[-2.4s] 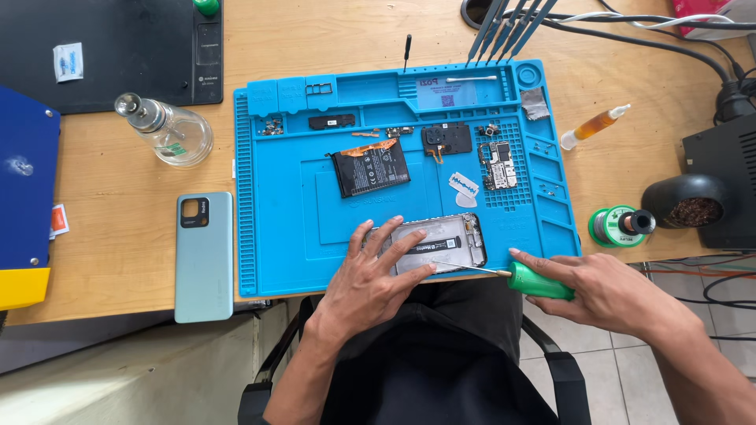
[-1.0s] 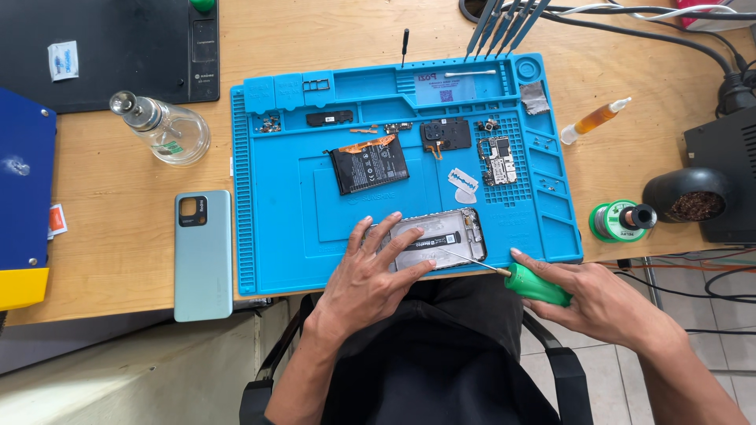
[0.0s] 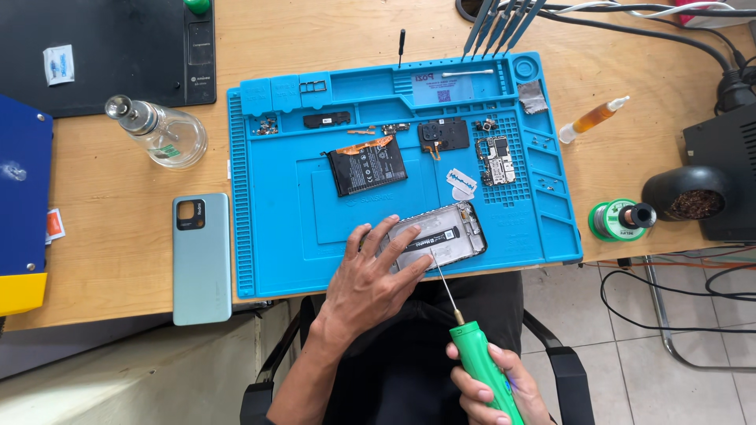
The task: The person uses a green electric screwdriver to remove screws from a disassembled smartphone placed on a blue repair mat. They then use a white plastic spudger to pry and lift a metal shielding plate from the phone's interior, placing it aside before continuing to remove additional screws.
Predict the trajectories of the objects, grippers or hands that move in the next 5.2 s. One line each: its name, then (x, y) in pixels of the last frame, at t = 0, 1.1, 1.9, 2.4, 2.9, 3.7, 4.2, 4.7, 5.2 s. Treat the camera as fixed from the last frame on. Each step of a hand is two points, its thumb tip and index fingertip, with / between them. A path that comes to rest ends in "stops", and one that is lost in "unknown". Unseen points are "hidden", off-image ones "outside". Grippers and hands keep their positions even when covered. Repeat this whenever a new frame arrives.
green electric screwdriver: (476, 355) (475, 359) (472, 357) (473, 355) (478, 355) (494, 365) (494, 356) (486, 345) (534, 328)
left hand: (422, 274)/(428, 259) (422, 274)/(425, 258) (422, 274)/(429, 258) (422, 274)/(429, 256) (422, 272)/(429, 258) (412, 282)/(422, 290) (403, 280)/(404, 284) (391, 285)/(392, 281) (310, 236)/(318, 236)
right hand: (490, 347)/(453, 353) (488, 353)/(451, 354) (482, 350)/(446, 352) (483, 349)/(446, 349) (489, 348)/(451, 348) (493, 374)/(455, 356) (501, 375)/(484, 334) (488, 366)/(470, 337) (532, 346)/(514, 319)

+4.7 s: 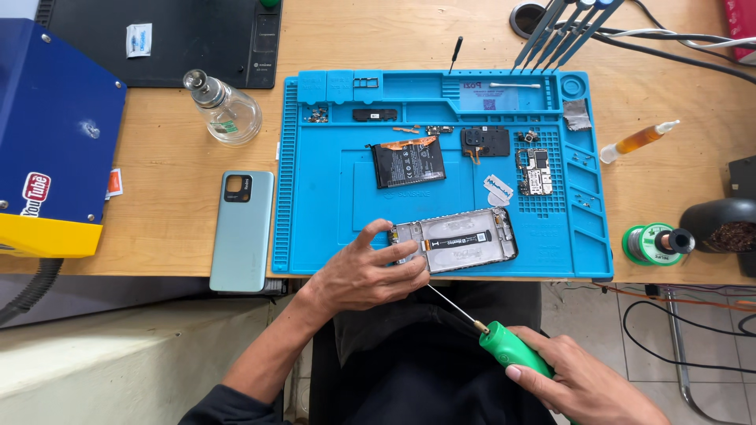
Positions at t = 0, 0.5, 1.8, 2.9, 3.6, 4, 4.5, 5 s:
green electric screwdriver: (508, 349) (557, 340) (528, 304) (503, 338) (493, 346) (499, 341) (499, 332) (500, 335)
disassembled smartphone frame: (452, 242) (452, 242) (452, 242) (436, 235) (473, 247) stops
left hand: (422, 277)/(425, 272) (352, 220)/(360, 220) (312, 107)/(305, 119) (423, 284)/(417, 228) (468, 319)/(467, 260) (472, 321)/(491, 245) (482, 311)/(488, 244) (485, 310)/(489, 244)
right hand: (508, 369)/(491, 340) (554, 356)/(537, 329) (526, 302)/(498, 290) (518, 338)/(478, 324) (505, 341)/(473, 339) (512, 336)/(478, 335) (513, 325)/(480, 326) (510, 330)/(475, 327)

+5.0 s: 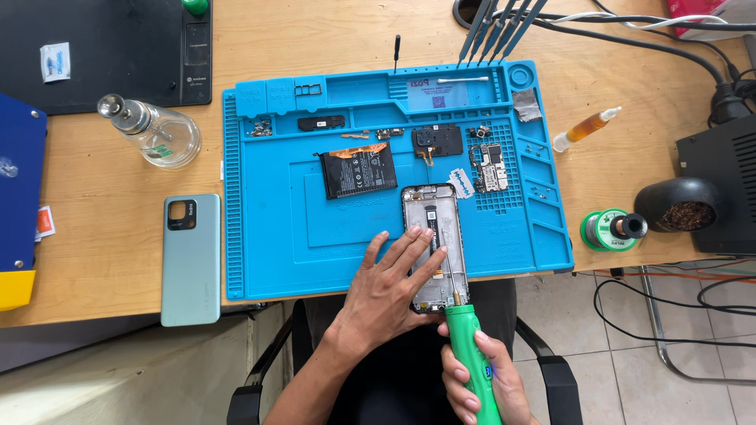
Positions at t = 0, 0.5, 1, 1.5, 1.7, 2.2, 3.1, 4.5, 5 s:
right hand: (477, 333)/(442, 333) (476, 333)/(442, 331) (480, 334)/(444, 331) (477, 333)/(442, 331) (477, 330)/(442, 330) (478, 328)/(441, 325) (479, 326)/(442, 324) (483, 320)/(448, 327) (482, 318)/(446, 323)

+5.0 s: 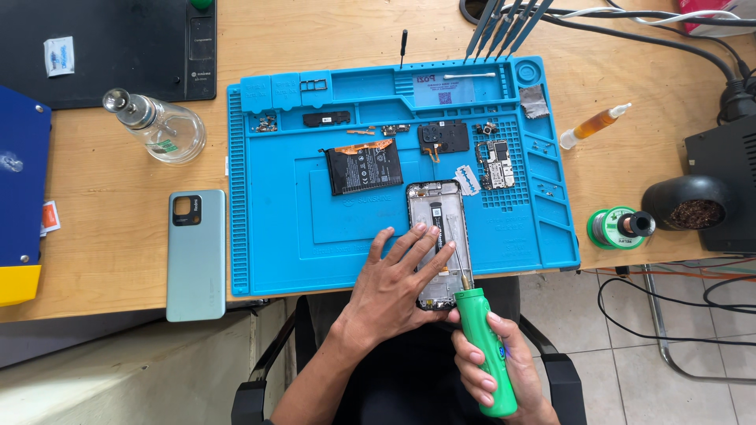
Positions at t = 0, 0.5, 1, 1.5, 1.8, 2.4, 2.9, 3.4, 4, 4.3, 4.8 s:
green electric screwdriver: (477, 323) (475, 325) (474, 325) (475, 321) (475, 321) (488, 337) (504, 372) (559, 392) (519, 333) (507, 332) (499, 322)
left hand: (456, 317)/(453, 246) (455, 317)/(455, 247) (454, 316)/(453, 246) (456, 317)/(453, 246) (457, 317)/(453, 246) (449, 325)/(448, 249) (424, 314)/(422, 309) (345, 282)/(332, 281) (273, 153)/(277, 146) (264, 125)/(255, 117) (256, 117)/(258, 110)
right hand: (488, 315)/(452, 320) (487, 316)/(450, 319) (485, 316)/(449, 320) (486, 314)/(448, 317) (485, 313)/(449, 318) (496, 341)/(453, 337) (512, 394)/(495, 348) (565, 417)/(541, 372) (527, 338)/(489, 334) (513, 335)/(474, 333) (506, 318)/(470, 321)

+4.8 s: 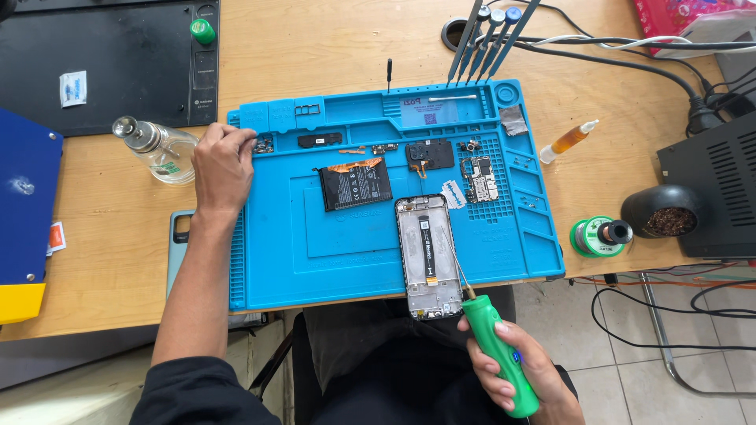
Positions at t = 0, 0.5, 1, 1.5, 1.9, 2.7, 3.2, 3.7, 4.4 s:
green electric screwdriver: (488, 329) (494, 329) (490, 329) (490, 330) (492, 332) (475, 336) stops
left hand: (254, 140)/(255, 133) (261, 142)/(253, 139) (255, 144)/(260, 130) (257, 151)/(254, 127) (237, 166)/(248, 135) (443, 304)/(439, 265) (458, 326)/(449, 275) stops

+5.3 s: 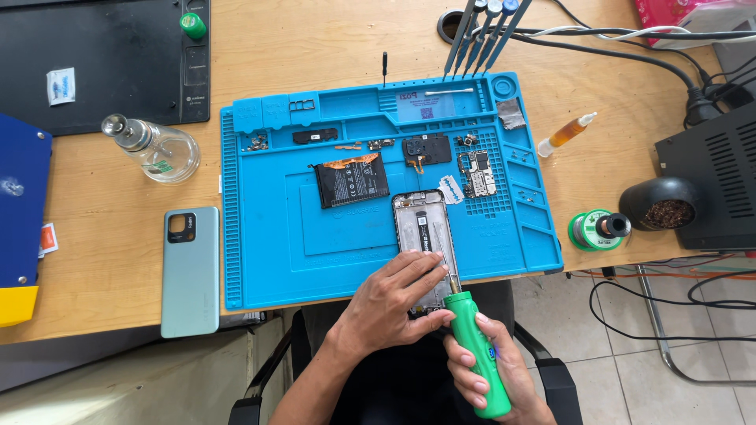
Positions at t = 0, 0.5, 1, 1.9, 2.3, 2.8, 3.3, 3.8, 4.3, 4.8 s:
green electric screwdriver: (468, 326) (467, 328) (467, 327) (467, 330) (467, 330) (468, 328) (469, 328) (469, 327) (470, 326) (483, 360)
left hand: (454, 319)/(447, 269) (454, 318)/(448, 270) (454, 318)/(448, 268) (455, 321)/(448, 273) (455, 320)/(448, 270) (456, 321)/(448, 268) (456, 320)/(450, 267) (456, 320)/(448, 266) (456, 320)/(450, 266) (426, 292)/(434, 277)
right hand: (476, 316)/(449, 324) (475, 317)/(447, 324) (475, 317)/(448, 327) (475, 320)/(447, 327) (476, 320)/(448, 328) (478, 318)/(449, 325) (479, 318)/(450, 326) (478, 317)/(451, 326) (481, 316)/(453, 324) (487, 364)/(450, 362)

